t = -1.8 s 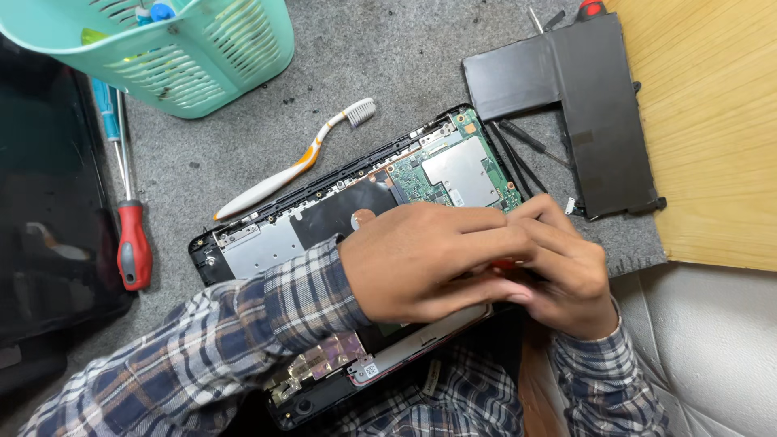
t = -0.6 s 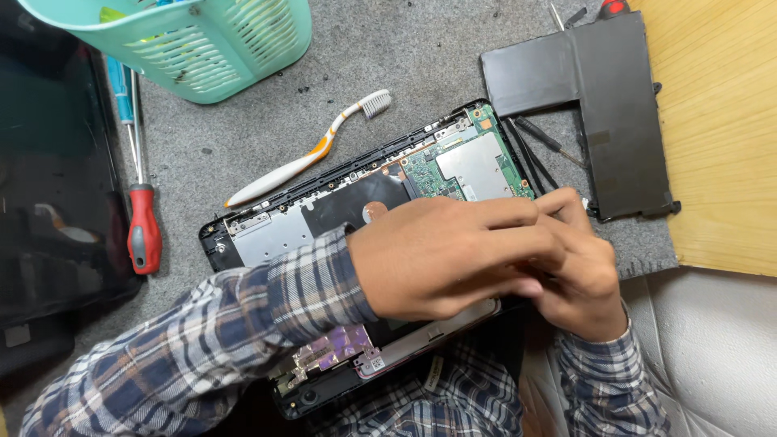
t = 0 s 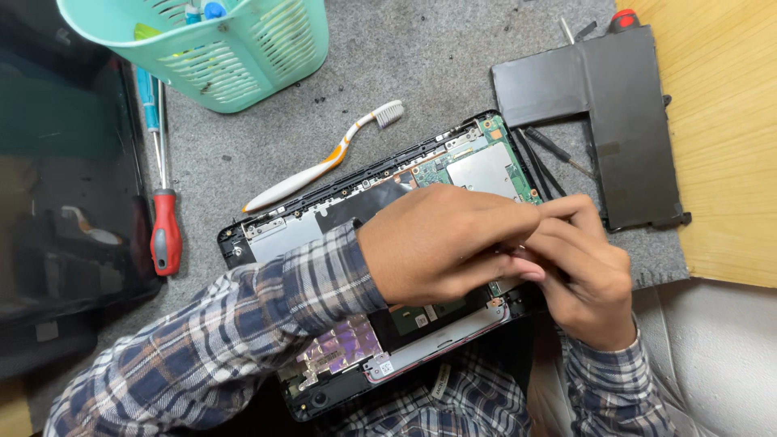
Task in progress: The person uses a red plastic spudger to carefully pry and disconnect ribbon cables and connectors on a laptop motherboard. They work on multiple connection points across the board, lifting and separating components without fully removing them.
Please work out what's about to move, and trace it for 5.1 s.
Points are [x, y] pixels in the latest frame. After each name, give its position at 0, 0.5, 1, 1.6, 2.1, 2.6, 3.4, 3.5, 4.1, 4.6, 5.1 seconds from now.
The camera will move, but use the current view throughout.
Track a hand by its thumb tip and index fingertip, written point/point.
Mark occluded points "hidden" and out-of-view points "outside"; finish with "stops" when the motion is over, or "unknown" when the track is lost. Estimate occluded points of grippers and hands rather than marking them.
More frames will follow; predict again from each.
small red precision screwdriver: [510, 249] [508, 261] hidden hidden hidden hidden hidden hidden hidden [522, 260] hidden
left hand: [538, 276]/[500, 251] [551, 301]/[525, 255] [538, 271]/[505, 270] [543, 264]/[505, 260] [541, 269]/[481, 262] [550, 272]/[496, 256] [557, 283]/[493, 266] [558, 283]/[496, 265] [572, 306]/[533, 261] [561, 288]/[521, 242] [527, 246]/[496, 238]
right hand: [524, 249]/[514, 240] [525, 283]/[502, 264] [504, 267]/[510, 256] [507, 266]/[515, 260] [509, 277]/[518, 260] [521, 254]/[513, 262] [527, 263]/[516, 262] [527, 262]/[517, 263] [537, 282]/[514, 262] [523, 258]/[513, 261] [493, 275]/[503, 258]

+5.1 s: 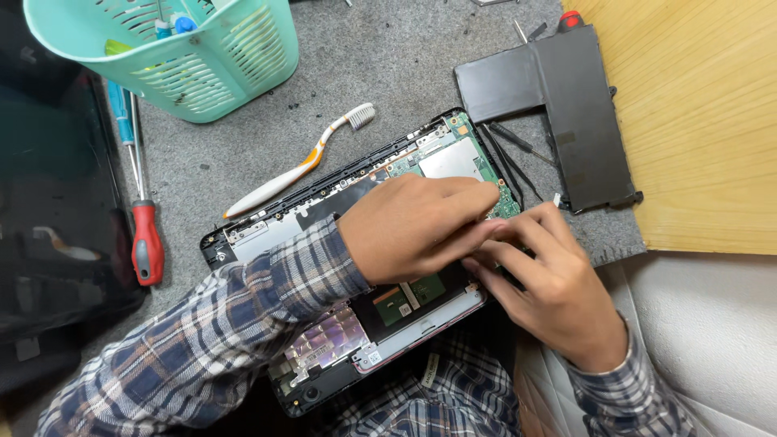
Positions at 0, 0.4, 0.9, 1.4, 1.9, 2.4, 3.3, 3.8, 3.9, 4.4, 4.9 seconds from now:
small red precision screwdriver: hidden hidden hidden [481, 210] [526, 182] [520, 172] hidden hidden hidden [527, 190] [529, 189]
left hand: [494, 227]/[466, 223] [506, 239]/[475, 218] [474, 202]/[423, 170] [517, 225]/[482, 218] [542, 171]/[536, 172] [541, 180]/[534, 178] [538, 185]/[517, 187] [547, 192]/[513, 208] [545, 193]/[513, 208] [549, 201]/[555, 186] [557, 207]/[541, 193]
right hand: [467, 259]/[475, 242] [468, 258]/[482, 258] [405, 258]/[404, 249] [550, 203]/[539, 196] [535, 205]/[527, 203] [534, 207]/[528, 201] [532, 204]/[529, 205] [523, 194]/[525, 203] [527, 196]/[533, 207] [522, 198]/[514, 201] [521, 193]/[507, 203]

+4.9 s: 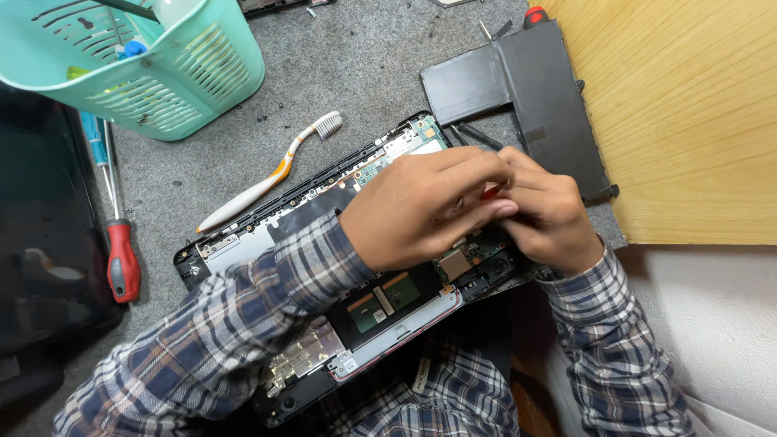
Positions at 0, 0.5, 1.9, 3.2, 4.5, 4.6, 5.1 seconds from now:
small red precision screwdriver: [490, 192] [483, 193] [481, 178] [470, 158] [385, 193] [419, 183] [469, 164]
left hand: [512, 209]/[497, 196] [504, 214]/[497, 201] [488, 191]/[470, 193] [475, 175]/[464, 183] [383, 181]/[392, 187] [427, 173]/[426, 177] [477, 160]/[471, 159]
right hand: [487, 196]/[475, 206] [480, 196]/[471, 201] [474, 199]/[481, 209] [455, 216]/[464, 192] [498, 176]/[486, 169] [491, 175]/[483, 169] [491, 177]/[483, 174]

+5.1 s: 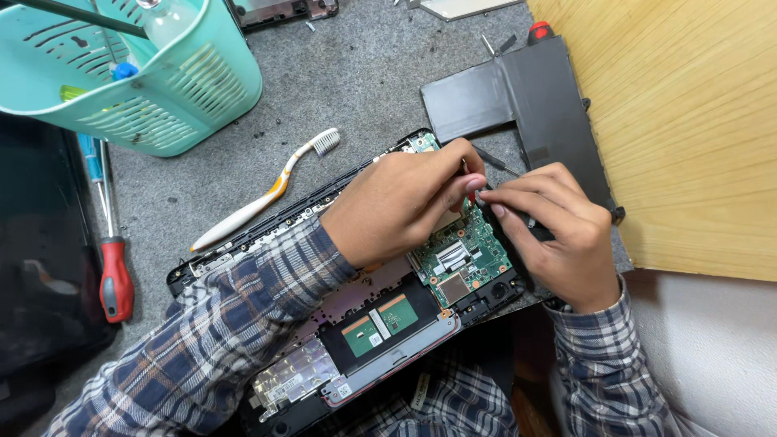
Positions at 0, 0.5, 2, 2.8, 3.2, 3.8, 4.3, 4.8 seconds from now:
small red precision screwdriver: [470, 188] [475, 185] hidden [506, 180] [509, 175] [491, 181] [492, 186] [476, 170]
left hand: [478, 185]/[472, 182] [485, 196]/[475, 193] [519, 188]/[489, 196] [508, 190]/[508, 191] [515, 192]/[517, 185] [520, 192]/[478, 188] [521, 205]/[479, 187] [492, 154]/[488, 157]
right hand: [493, 200]/[485, 196] [494, 202]/[488, 194] [498, 184]/[496, 203] [499, 188]/[502, 212] [500, 186]/[508, 204] [478, 205]/[481, 181] [494, 184]/[492, 189] [489, 189]/[482, 177]

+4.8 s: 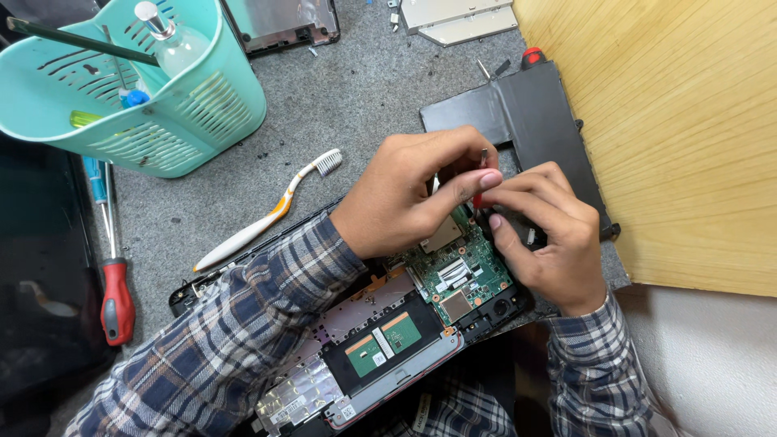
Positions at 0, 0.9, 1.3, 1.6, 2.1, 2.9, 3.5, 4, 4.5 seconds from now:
small red precision screwdriver: [480, 191] [312, 222] [326, 223] [373, 249] [375, 244] [388, 235] [398, 229] [385, 248] [387, 245]
left hand: [495, 175]/[490, 177] [308, 199]/[312, 202] [317, 205]/[328, 208] [373, 242]/[381, 241] [375, 236]/[380, 236] [403, 249]/[390, 258] [394, 250]/[413, 223] [398, 257]/[392, 254] [405, 264]/[408, 243]
right hand: [491, 208]/[484, 196] [353, 313]/[363, 293] [453, 235]/[452, 230] [465, 216]/[462, 215] [463, 219]/[463, 219] [398, 246]/[412, 248] [400, 247]/[401, 242] [397, 269]/[386, 259] [395, 262]/[377, 238]

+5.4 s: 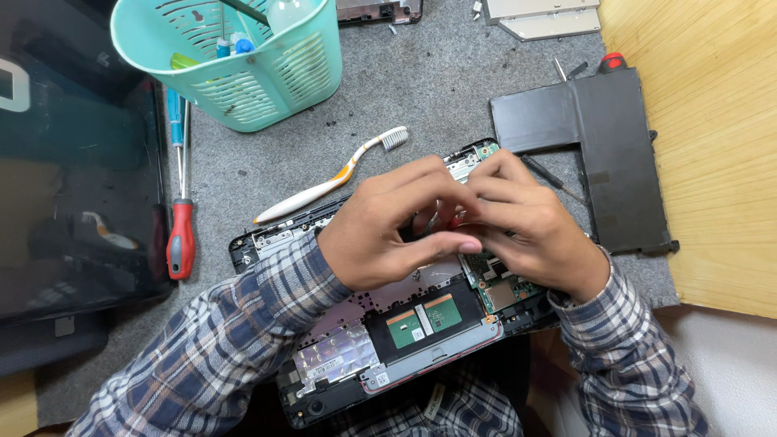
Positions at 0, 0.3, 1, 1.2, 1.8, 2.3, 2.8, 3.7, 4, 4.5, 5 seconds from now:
small red precision screwdriver: [454, 220] [440, 212] [415, 208] [405, 197] [411, 184] [407, 175] [408, 178] hidden hidden [416, 168] [431, 166]
left hand: [478, 247]/[476, 217] [448, 199]/[445, 202] [422, 193]/[419, 195] [412, 183]/[409, 185] [409, 169]/[411, 177] [408, 162]/[406, 165] [415, 167]/[410, 173] [439, 171]/[420, 181] [431, 162]/[416, 178] [443, 177]/[408, 177] [432, 167]/[428, 166]
right hand: [458, 229]/[452, 217] [472, 215]/[452, 210] [426, 274]/[431, 265] [421, 274]/[420, 262] [536, 182]/[529, 182] [531, 190]/[524, 186] [502, 187]/[496, 179] [424, 176]/[440, 188] [419, 173]/[436, 180] [423, 178]/[425, 181] [425, 183]/[428, 187]

